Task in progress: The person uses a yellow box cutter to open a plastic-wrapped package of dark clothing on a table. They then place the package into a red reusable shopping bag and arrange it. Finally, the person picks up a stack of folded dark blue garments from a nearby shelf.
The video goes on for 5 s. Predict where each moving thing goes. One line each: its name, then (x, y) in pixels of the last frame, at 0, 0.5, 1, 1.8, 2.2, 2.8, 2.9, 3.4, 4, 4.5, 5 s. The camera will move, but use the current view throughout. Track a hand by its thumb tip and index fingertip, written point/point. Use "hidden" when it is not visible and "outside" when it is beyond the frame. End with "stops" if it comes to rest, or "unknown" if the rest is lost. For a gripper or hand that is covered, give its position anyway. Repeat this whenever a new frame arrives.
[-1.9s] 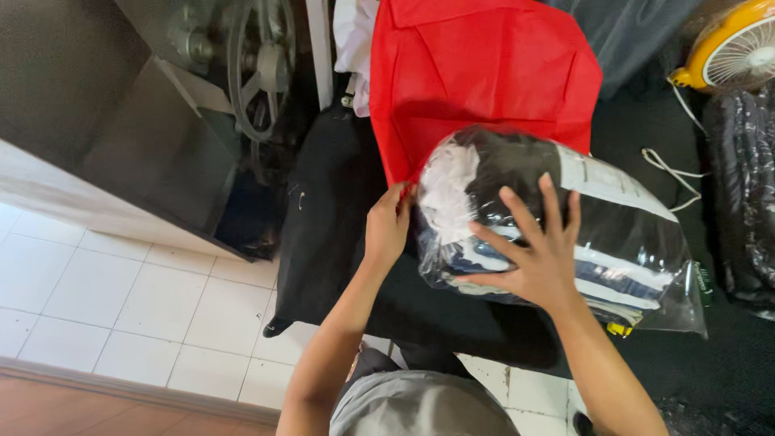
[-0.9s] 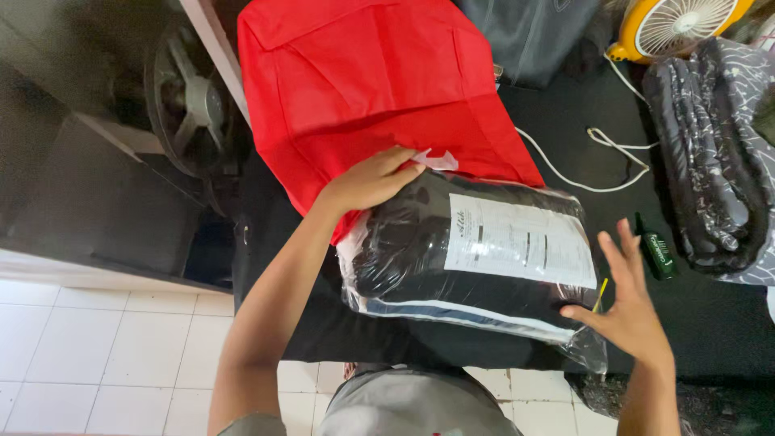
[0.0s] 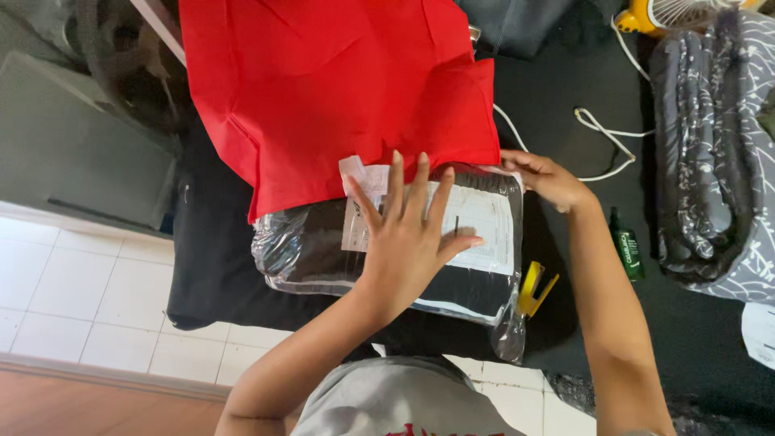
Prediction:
plastic-wrapped package of dark clothes: (387, 240) (397, 251) (397, 257) (422, 259) (418, 255) (385, 247) (384, 246) (378, 243) (402, 281) (380, 270) (369, 270)
red reusable shopping bag: (345, 91) (340, 87) (341, 78) (328, 74) (329, 72) (336, 81) (338, 81) (356, 78) (349, 82) stops
left hand: (478, 240)/(443, 175) (477, 223)/(457, 179) (480, 218)/(461, 177) (556, 233)/(477, 166) (551, 241)/(488, 151) (505, 220)/(497, 184) (504, 225)/(495, 184) (514, 213)/(501, 193) (374, 223)/(375, 199) (244, 214)/(257, 183) (242, 227)/(246, 193)
right hand: (509, 167)/(492, 157) (495, 172)/(481, 153) (505, 170)/(504, 146) (503, 157)/(501, 145) (503, 163)/(499, 155) (514, 165)/(511, 160) (516, 168)/(515, 161) (516, 209)/(515, 198) (551, 205)/(541, 186) (396, 325)/(383, 258) (415, 310)/(464, 247)

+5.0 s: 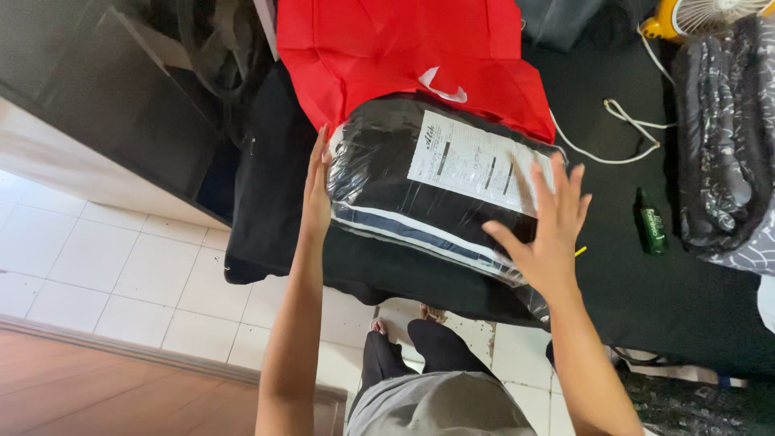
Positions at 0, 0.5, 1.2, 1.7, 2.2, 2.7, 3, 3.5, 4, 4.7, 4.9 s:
plastic-wrapped package of dark clothes: (446, 188) (457, 190) (490, 220) (450, 236) (455, 233) (455, 233) (455, 233) (455, 233) hidden hidden hidden
red reusable shopping bag: (406, 51) (406, 51) (406, 51) (406, 51) (407, 49) (404, 58) (408, 83) (417, 89) (443, 178) (448, 138) (447, 143)
left hand: (323, 156)/(324, 130) (353, 220)/(353, 186) (408, 227)/(397, 203) (361, 257)/(367, 261) (344, 155)/(324, 139) (352, 185)/(334, 169) (355, 221)/(338, 202) (367, 213)/(365, 164) (359, 306)/(361, 271) (384, 252)/(376, 215) (377, 252)/(349, 216)
right hand: (484, 226)/(535, 166) (546, 198)/(563, 153) (558, 251)/(544, 227) (531, 202)/(518, 186) (517, 115)/(516, 126) (510, 169)/(516, 169) (525, 204)/(528, 198) (533, 185)/(529, 169) (558, 292)/(557, 255) (522, 236)/(531, 226) (502, 245)/(514, 227)

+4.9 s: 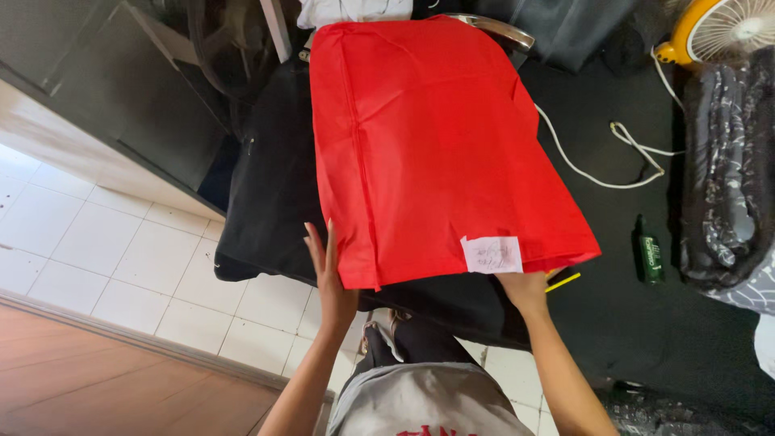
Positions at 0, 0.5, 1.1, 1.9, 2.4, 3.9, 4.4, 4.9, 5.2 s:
red reusable shopping bag: (438, 155) (446, 142) (457, 193) (443, 184) (420, 181) (451, 181) (452, 189) (460, 303) outside
left hand: (360, 261)/(332, 223) (374, 255)/(366, 214) (342, 306)/(303, 240) (446, 231)/(419, 178) (377, 223)/(296, 202) (418, 244)/(366, 221) (436, 264)/(372, 250) (433, 384)/(401, 361) outside
right hand: (490, 260)/(504, 243) (486, 242)/(501, 247) (629, 279)/(635, 236) (546, 204)/(539, 177) (490, 229)/(530, 186) (506, 232)/(518, 202) (501, 220)/(515, 194) (541, 261)/(553, 276) (508, 357)/(520, 350)

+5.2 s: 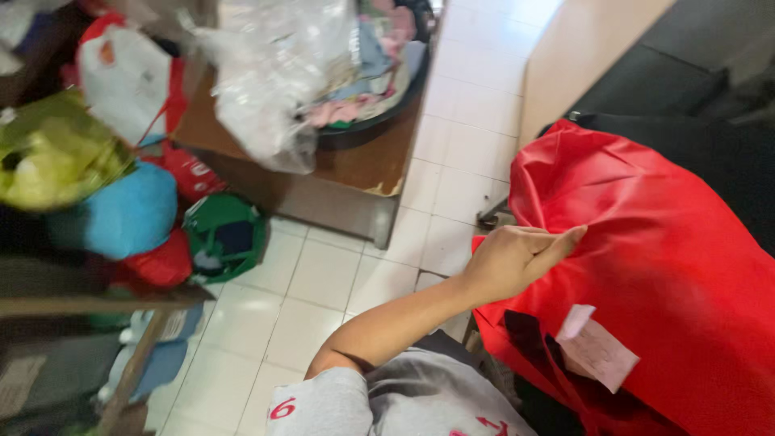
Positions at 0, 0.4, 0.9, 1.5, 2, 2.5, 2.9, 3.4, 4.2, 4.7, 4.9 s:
plastic-wrapped package of dark clothes: hidden (443, 372) outside outside outside outside outside outside outside hidden hidden
red reusable shopping bag: (636, 285) (436, 322) (252, 398) outside outside outside outside outside outside outside outside
left hand: (572, 244)/(583, 234) (368, 297)/(365, 298) (172, 426)/outside outside outside outside outside outside outside outside outside
right hand: (659, 332)/(649, 355) (472, 316)/(480, 329) (288, 335)/(312, 344) (7, 351)/(64, 359) outside outside outside outside outside outside outside

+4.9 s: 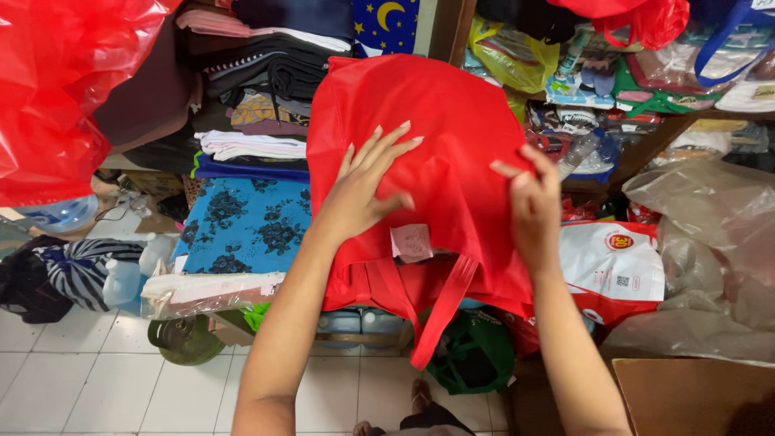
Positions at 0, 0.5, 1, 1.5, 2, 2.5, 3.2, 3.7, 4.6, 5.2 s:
plastic-wrapped package of dark clothes: hidden hidden hidden hidden hidden (440, 224) (438, 158) (424, 173) (406, 113) (407, 108)
red reusable shopping bag: (424, 184) (420, 186) (409, 188) (415, 194) (423, 197) (429, 158) (440, 121) (434, 123) (419, 101) (411, 94)
left hand: (416, 206)/(417, 140) (442, 215)/(419, 141) (425, 254)/(413, 195) (400, 199)/(389, 168) (396, 245)/(343, 178) (422, 189)/(388, 121) (425, 116)/(395, 71) (417, 155)/(384, 92) (386, 82)/(353, 48) (391, 119)/(380, 74)
right hand: (514, 175)/(505, 175) (497, 154)/(496, 119) (459, 207)/(463, 169) (499, 177)/(563, 145) (472, 271)/(519, 197) (480, 193)/(515, 138) (488, 131)/(505, 83) (468, 160)/(501, 95) (449, 95)/(472, 43) (421, 124)/(435, 75)

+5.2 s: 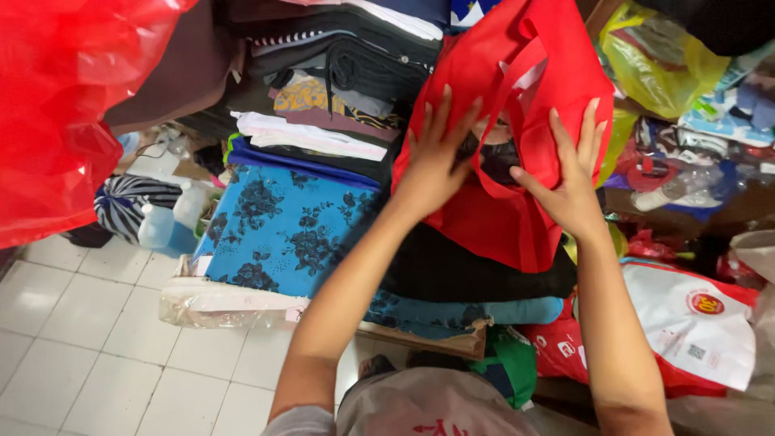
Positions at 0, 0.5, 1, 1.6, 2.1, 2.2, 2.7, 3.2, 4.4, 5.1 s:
red reusable shopping bag: (511, 133) (504, 154) stops
stack of folded garments: (329, 85) (329, 85) (329, 85) (329, 85) (329, 85) (329, 85) (347, 105) (343, 113) (337, 124) (319, 149)
left hand: (477, 163)/(475, 104) (426, 278)/(399, 229) (404, 304)/(404, 269) (319, 282)/(317, 246) (297, 251)/(304, 218) (298, 240)/(306, 209) (334, 186)/(342, 166) (328, 210)/(333, 192) (307, 215)/(314, 198) (304, 207)/(308, 196)
right hand: (515, 177)/(553, 116) (443, 272)/(457, 244) (420, 290)/(417, 265) (310, 290)/(321, 264) (319, 251)/(337, 228) (331, 241)/(348, 218) (354, 200)/(366, 176) (364, 200)/(362, 193) (345, 214)/(345, 206) (320, 117)/(346, 85)

